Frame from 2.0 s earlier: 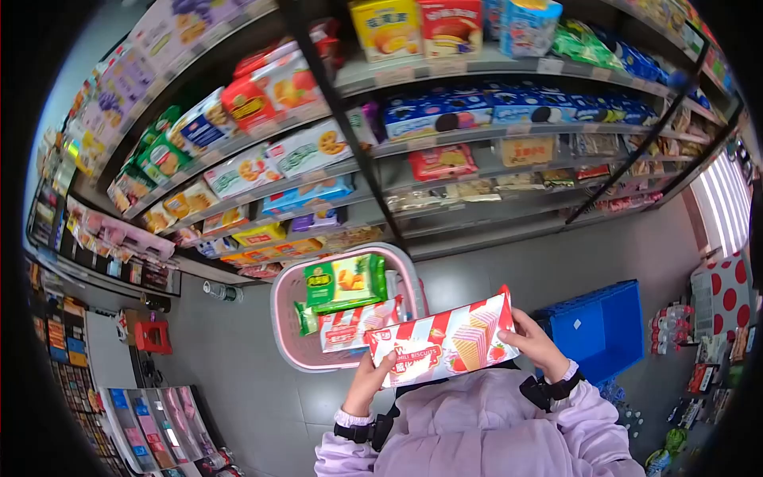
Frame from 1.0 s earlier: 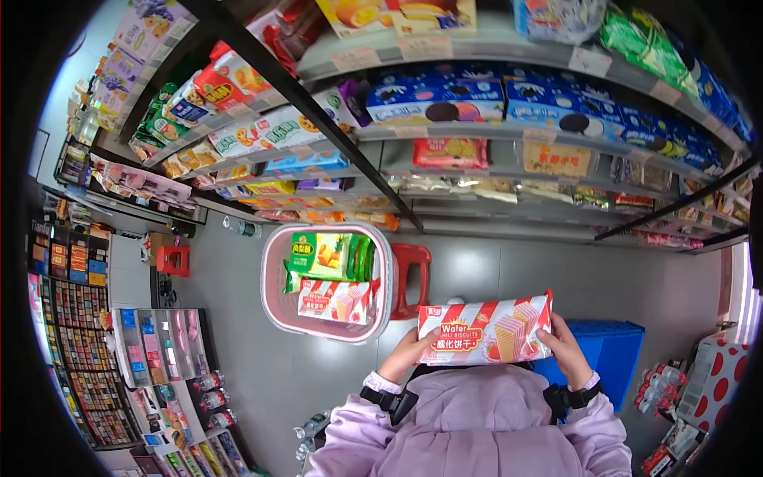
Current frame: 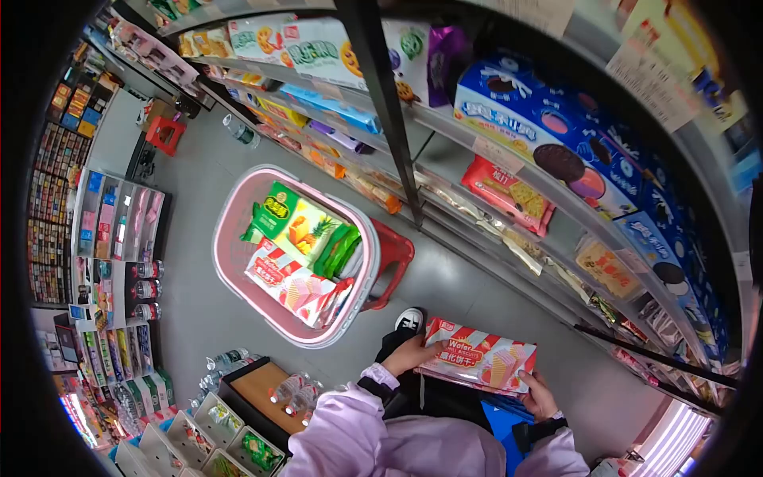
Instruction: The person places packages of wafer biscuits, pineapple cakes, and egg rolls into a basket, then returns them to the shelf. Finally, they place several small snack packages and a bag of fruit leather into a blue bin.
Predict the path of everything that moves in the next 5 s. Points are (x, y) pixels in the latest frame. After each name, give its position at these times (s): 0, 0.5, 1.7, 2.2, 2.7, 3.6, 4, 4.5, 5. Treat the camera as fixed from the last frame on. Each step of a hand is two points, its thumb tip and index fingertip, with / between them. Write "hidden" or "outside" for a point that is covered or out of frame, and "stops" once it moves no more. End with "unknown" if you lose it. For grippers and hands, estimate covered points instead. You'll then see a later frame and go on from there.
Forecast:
red-and-white wafer biscuit packs: (479, 357) (459, 327) (464, 290) (471, 271) (471, 259) (469, 237) (469, 237) hidden hidden
left hand: (447, 345)/(429, 344) (429, 321)/(423, 322) (436, 284)/(437, 282) (440, 263)/(444, 258) (435, 232)/(437, 229) (444, 293)/(446, 291) (438, 347)/(441, 344) (390, 393)/(398, 383) (296, 386)/(303, 372)
right hand: (522, 374)/(521, 360) (499, 328)/(495, 322) (488, 305)/(485, 303) (501, 286)/(496, 282) (512, 265)/(507, 261) (474, 305)/(474, 302) (474, 380)/(475, 369) (448, 428)/(454, 410) (459, 466)/(468, 442)

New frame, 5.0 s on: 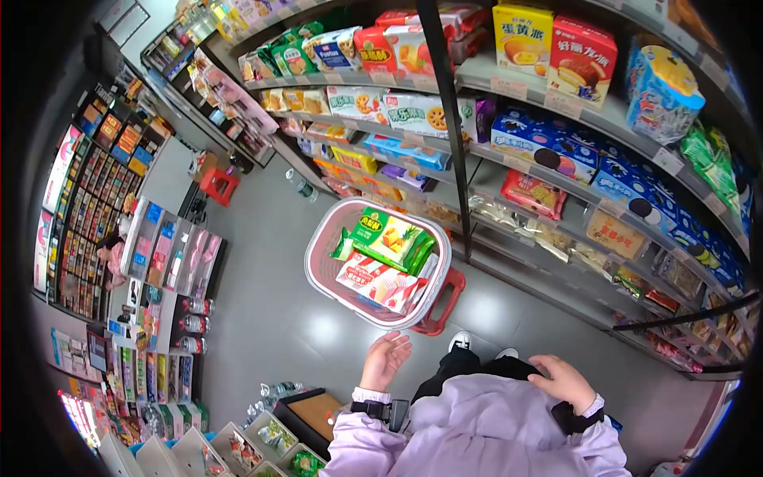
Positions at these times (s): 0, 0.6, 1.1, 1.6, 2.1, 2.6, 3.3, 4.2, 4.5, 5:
red-and-white wafer biscuit packs: (379, 283) (379, 283) (374, 279) (374, 281) (366, 278) (349, 285) (369, 223) (491, 257) (522, 289) (558, 352)
left hand: (393, 343)/(398, 334) (366, 294)/(367, 291) (367, 283)/(382, 281) (363, 280)/(383, 277) (349, 274)/(362, 276) (336, 297)/(348, 293) (361, 255)/(367, 239) (449, 279)/(468, 269) (437, 273)/(454, 270) (503, 327)/(511, 323)
right hand: (532, 379)/(534, 361) (465, 325)/(466, 308) (404, 285)/(415, 281) (395, 287)/(408, 285) (381, 271)/(385, 282) (369, 296)/(390, 293) (409, 283)/(414, 250) (530, 302)/(525, 289) (561, 325)/(559, 309) (596, 374)/(592, 355)

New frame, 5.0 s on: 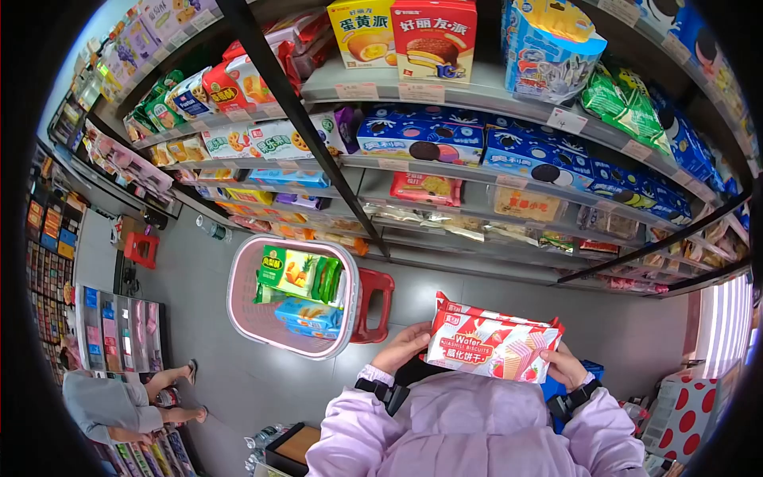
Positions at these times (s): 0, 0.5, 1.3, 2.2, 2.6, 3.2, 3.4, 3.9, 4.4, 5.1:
red-and-white wafer biscuit packs: (494, 341) (510, 340) (480, 330) (440, 296) (433, 278) (426, 256) (425, 254) (422, 258) stops
left hand: (425, 334)/(436, 325) (458, 341)/(456, 325) (436, 340)/(432, 328) (419, 301)/(410, 289) (414, 287)/(410, 277) (406, 258)/(403, 249) (405, 256)/(401, 247) (401, 259)/(394, 250) (430, 310)/(428, 304) (438, 360)/(437, 350)
right hand: (542, 353)/(534, 333) (559, 343)/(544, 329) (531, 325)/(517, 317) (473, 295)/(471, 289) (457, 281)/(461, 268) (445, 261)/(450, 252) (439, 258)/(444, 250) (437, 266)/(447, 253) (444, 319)/(443, 310) (467, 351)/(464, 338)

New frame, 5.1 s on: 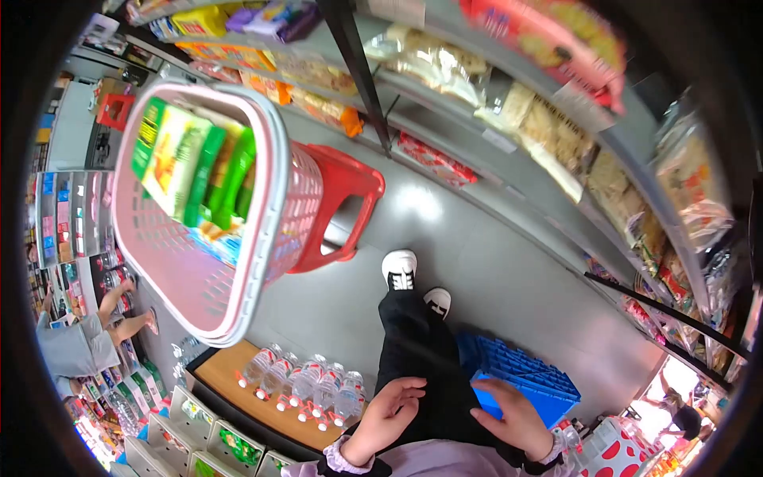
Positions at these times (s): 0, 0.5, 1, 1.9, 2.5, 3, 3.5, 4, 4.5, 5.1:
left hand: (416, 403)/(420, 382) outside outside outside (102, 348)/(110, 335) (104, 279)/(115, 269) (113, 305)/(123, 294) (138, 365)/(149, 352) (149, 410)/(154, 397) (112, 331)/(122, 319)
right hand: (474, 413)/(478, 385) outside unknown

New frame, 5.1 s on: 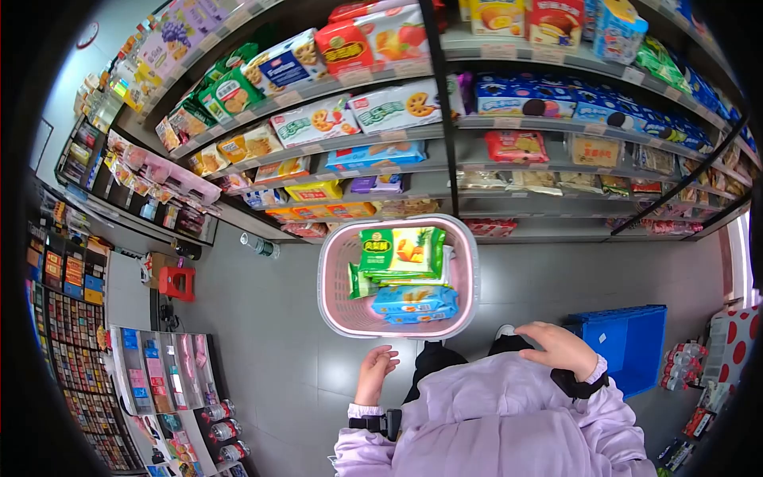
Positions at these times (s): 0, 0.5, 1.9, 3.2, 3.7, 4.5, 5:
left hand: (387, 356)/(390, 349) (363, 309)/(366, 302) (385, 303)/(389, 298) (387, 297)/(389, 302) (392, 300)/(391, 299) (382, 295)/(387, 297) (383, 296)/(387, 298)
right hand: (521, 357)/(519, 334) (415, 318)/(421, 308) (432, 314)/(446, 305) (433, 302)/(444, 298) (431, 300)/(440, 298) (428, 298)/(434, 301) (430, 304)/(432, 305)

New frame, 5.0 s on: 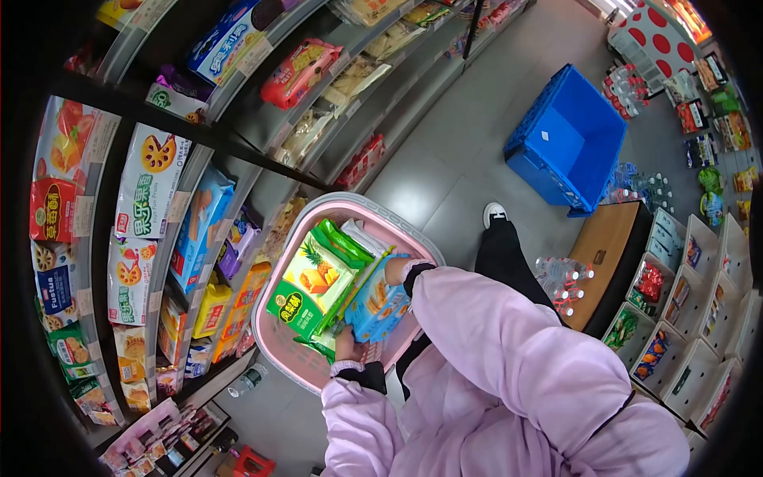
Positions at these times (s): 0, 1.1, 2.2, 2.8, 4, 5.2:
light blue egg roll packs: (380, 299) (374, 309) (390, 345) (533, 209) (578, 102) (517, 64)
left hand: (352, 324)/(358, 320) (345, 334)/(354, 335) (365, 399)/(346, 384) (502, 293)/(473, 265) (575, 134)/(524, 108) (494, 69)/(479, 79)
right hand: (394, 280)/(396, 279) (374, 285)/(385, 277) (454, 347)/(437, 293) (602, 203)/(583, 153) (614, 111)/(603, 82) (545, 59)/(542, 57)

